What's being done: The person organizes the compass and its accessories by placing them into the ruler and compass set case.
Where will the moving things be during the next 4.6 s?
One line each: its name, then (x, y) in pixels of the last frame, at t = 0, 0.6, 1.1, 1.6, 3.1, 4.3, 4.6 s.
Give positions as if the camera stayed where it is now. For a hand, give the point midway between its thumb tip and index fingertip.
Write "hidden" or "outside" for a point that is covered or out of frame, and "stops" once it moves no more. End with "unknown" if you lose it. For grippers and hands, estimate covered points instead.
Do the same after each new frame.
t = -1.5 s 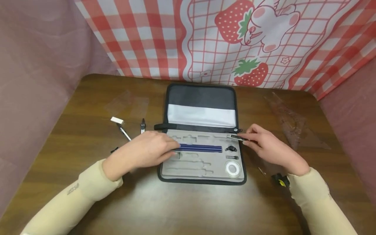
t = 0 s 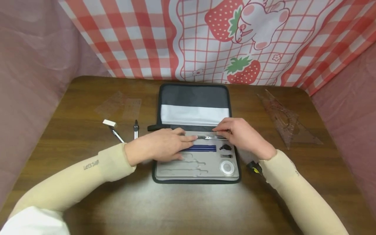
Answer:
left hand: (193, 150) (196, 148) (195, 148) (195, 148) (171, 138) (169, 136) (168, 136)
right hand: (218, 134) (233, 144) (232, 145) (232, 145) (256, 167) (258, 168) (258, 169)

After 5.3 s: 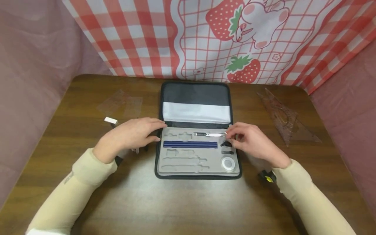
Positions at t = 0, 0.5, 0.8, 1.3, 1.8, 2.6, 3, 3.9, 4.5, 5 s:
small metal compass nib: (226, 134) (175, 135) (166, 135) (168, 135) stops
short black and silver compass attachment: hidden (146, 147) (146, 147) (146, 147) (146, 147) (146, 147) (146, 147) (146, 147) (146, 147) (155, 143)
left hand: (167, 134) (166, 135) (165, 136) (167, 136) (168, 138) (168, 140) (169, 140) (139, 136) (148, 148) (160, 145)
right hand: (232, 140) (180, 134) (172, 135) (174, 134) (179, 136) (177, 135) (178, 137) (229, 144) (231, 142) (231, 141)

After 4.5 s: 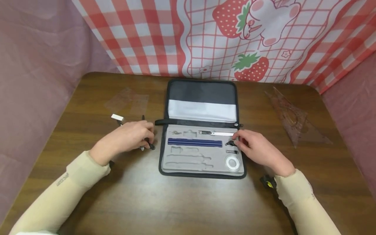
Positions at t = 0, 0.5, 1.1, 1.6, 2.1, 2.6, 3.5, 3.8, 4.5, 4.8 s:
short black and silver compass attachment: (151, 145) (160, 141) (176, 143) (185, 142) (195, 141) (193, 142) (191, 149) stops
left hand: (154, 145) (165, 143) (180, 145) (191, 140) (197, 140) (194, 144) (190, 144) (188, 157) (191, 162) (190, 161)
right hand: (237, 141) (237, 141) (237, 141) (237, 141) (208, 142) (200, 144) (197, 150) (196, 151) (199, 152) (200, 153)

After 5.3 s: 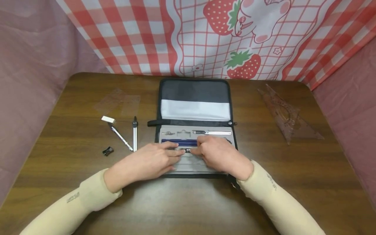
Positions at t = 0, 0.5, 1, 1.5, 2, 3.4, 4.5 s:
silver compass with black head: (120, 136) (120, 136) (120, 136) (120, 136) (120, 136) (121, 139) (178, 151)
left hand: (183, 163) (186, 170) (184, 164) (184, 163) (183, 163) (126, 141) (178, 155)
right hand: (198, 152) (201, 152) (198, 152) (196, 152) (196, 153) (210, 149) (199, 145)

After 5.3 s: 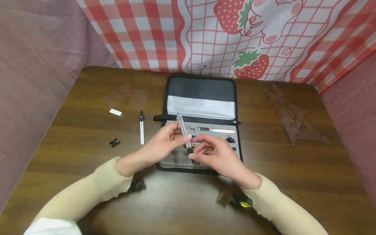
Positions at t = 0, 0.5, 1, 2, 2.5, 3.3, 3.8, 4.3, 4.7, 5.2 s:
silver compass with black head: (184, 133) (183, 139) (187, 158) (188, 161) stops
silver divider compass with black head: (142, 128) (142, 128) (142, 128) (142, 128) (142, 128) (142, 128) (142, 128) (142, 128) (141, 130) (137, 134)
left hand: (192, 133) (181, 139) (183, 160) (182, 168) (183, 169) (177, 173) (177, 173) (175, 170) (148, 131) (143, 138)
right hand: (195, 149) (204, 142) (203, 161) (208, 163) (207, 163) (208, 168) stops

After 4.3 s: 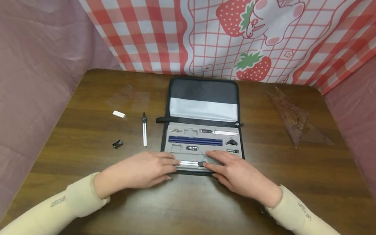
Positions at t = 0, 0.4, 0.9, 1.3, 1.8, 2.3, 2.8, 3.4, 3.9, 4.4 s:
silver divider compass with black head: (145, 129) (145, 132) (140, 136) (143, 140) (145, 142) (162, 122) (179, 136) (191, 150) (190, 155) (189, 156)
left hand: (178, 172) (150, 133) (146, 140) (145, 142) (146, 140) (169, 124) (178, 128) (183, 149) (184, 151) (185, 161)
right hand: (212, 170) (212, 169) (211, 168) (211, 167) (211, 167) (210, 166) (199, 151) (210, 153) stops

